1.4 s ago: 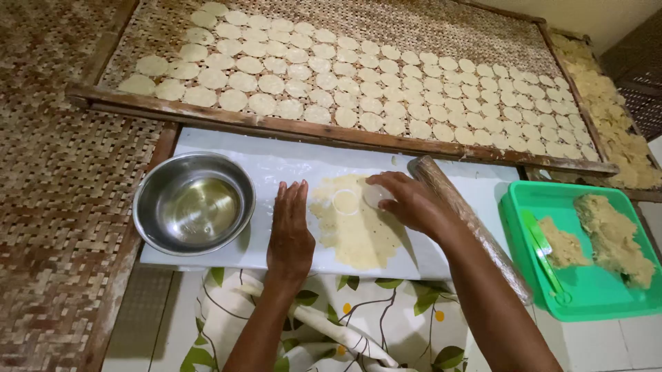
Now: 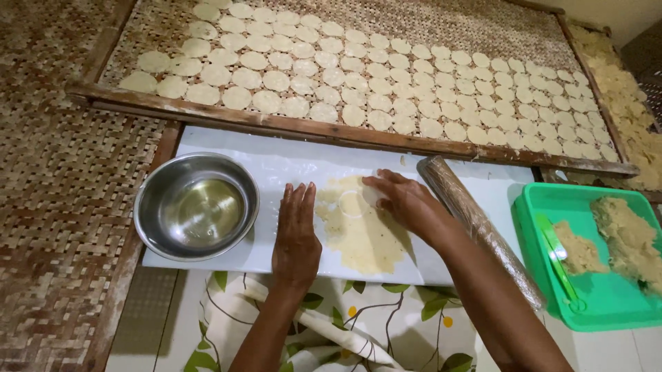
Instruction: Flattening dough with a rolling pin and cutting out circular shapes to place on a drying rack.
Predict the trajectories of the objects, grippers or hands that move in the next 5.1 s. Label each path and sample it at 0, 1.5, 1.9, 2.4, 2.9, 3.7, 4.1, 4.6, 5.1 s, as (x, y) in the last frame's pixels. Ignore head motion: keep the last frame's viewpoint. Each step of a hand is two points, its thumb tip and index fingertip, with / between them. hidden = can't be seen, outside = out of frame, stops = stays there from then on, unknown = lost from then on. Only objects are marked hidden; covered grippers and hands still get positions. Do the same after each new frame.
small translucent plastic cup cutter: (373, 194) (350, 234) (351, 234) (352, 234) (356, 233) (375, 217) stops
right hand: (380, 205)/(363, 181) (360, 244)/(341, 217) (358, 247)/(339, 217) (359, 250)/(341, 220) (365, 248)/(344, 221) (381, 234)/(365, 203) (379, 230)/(359, 200) stops

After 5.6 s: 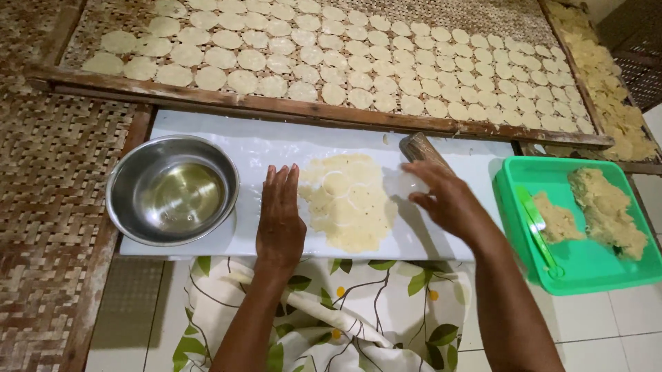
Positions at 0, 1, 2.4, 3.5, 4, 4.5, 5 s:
small translucent plastic cup cutter: (405, 186) (359, 195) (402, 206) (368, 218) stops
right hand: (411, 196)/(406, 164) (367, 211)/(350, 181) (408, 216)/(398, 184) (375, 232)/(358, 202) stops

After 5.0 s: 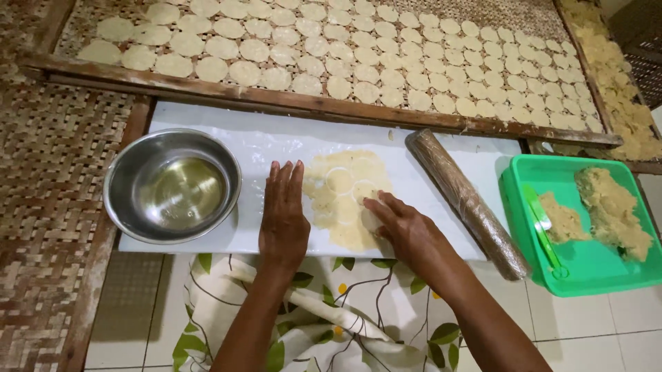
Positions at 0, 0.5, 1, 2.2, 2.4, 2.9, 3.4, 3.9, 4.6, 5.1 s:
small translucent plastic cup cutter: (372, 218) (373, 218) (392, 207) (365, 234) (376, 222) (427, 211) (423, 219) (423, 219) (423, 219) hidden
clump of dough trimmings: hidden hidden hidden hidden hidden hidden hidden hidden (381, 159) (393, 175)
right hand: (381, 234)/(365, 199) (377, 230)/(366, 200) (401, 226)/(390, 196) (368, 251)/(355, 215) (376, 242)/(364, 209) (438, 229)/(423, 191) (396, 164)/(364, 146) (390, 154)/(369, 146) (382, 159)/(389, 159) (418, 176)/(404, 176)

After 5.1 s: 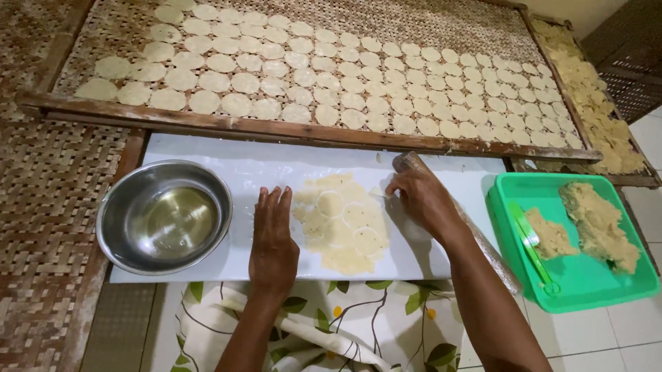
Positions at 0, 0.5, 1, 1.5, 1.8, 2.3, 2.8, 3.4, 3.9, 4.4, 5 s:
clump of dough trimmings: (381, 193) (374, 192) (394, 217) (378, 210) (380, 206) (382, 211) (387, 226) (380, 225) (395, 236) (401, 240) (383, 250)
right hand: (405, 192)/(391, 193) (388, 202)/(368, 185) (399, 219)/(395, 214) (384, 218)/(381, 208) (389, 201)/(378, 194) (385, 212)/(382, 206) (402, 225)/(400, 221) (385, 227)/(382, 219) (415, 234)/(402, 227) (426, 238)/(417, 232) (394, 253)/(387, 236)

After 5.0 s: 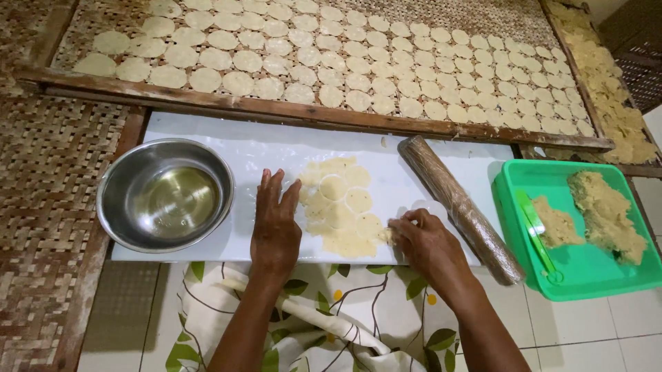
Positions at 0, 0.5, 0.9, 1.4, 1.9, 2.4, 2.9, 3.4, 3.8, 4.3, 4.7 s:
clump of dough trimmings: (387, 236) (369, 255) (362, 248) (350, 245) (357, 247) (336, 243) (354, 244) (365, 248) (348, 242) (350, 253) (338, 242)
right hand: (397, 240)/(392, 222) (376, 262)/(372, 248) (374, 260)/(361, 238) (356, 249)/(343, 231) (376, 261)/(354, 245) (338, 241)/(328, 228) (363, 242)/(354, 240) (368, 260)/(368, 243) (358, 267)/(341, 237) (358, 268)/(348, 252) (350, 263)/(334, 237)

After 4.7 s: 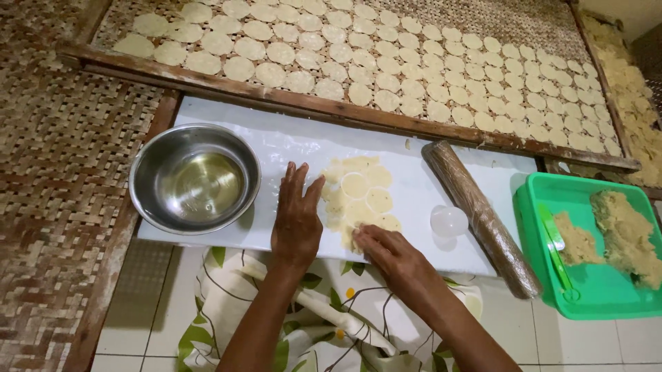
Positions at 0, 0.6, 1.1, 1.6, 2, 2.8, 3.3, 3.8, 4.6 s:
clump of dough trimmings: (356, 239) (361, 243) (341, 205) (334, 204) stops
left hand: (301, 208)/(320, 177) (299, 209)/(319, 176) (298, 208)/(310, 166) (298, 206)/(312, 168) (302, 202)/(316, 174) (371, 166)/(387, 159) (346, 170)/(362, 159) (343, 165)/(334, 160) (325, 195)/(328, 187)
right hand: (369, 260)/(355, 233) (369, 255)/(361, 240) (352, 202)/(334, 186) (347, 209)/(338, 198) (396, 242)/(382, 228) (421, 245)/(422, 223) (418, 245)/(421, 222) stops

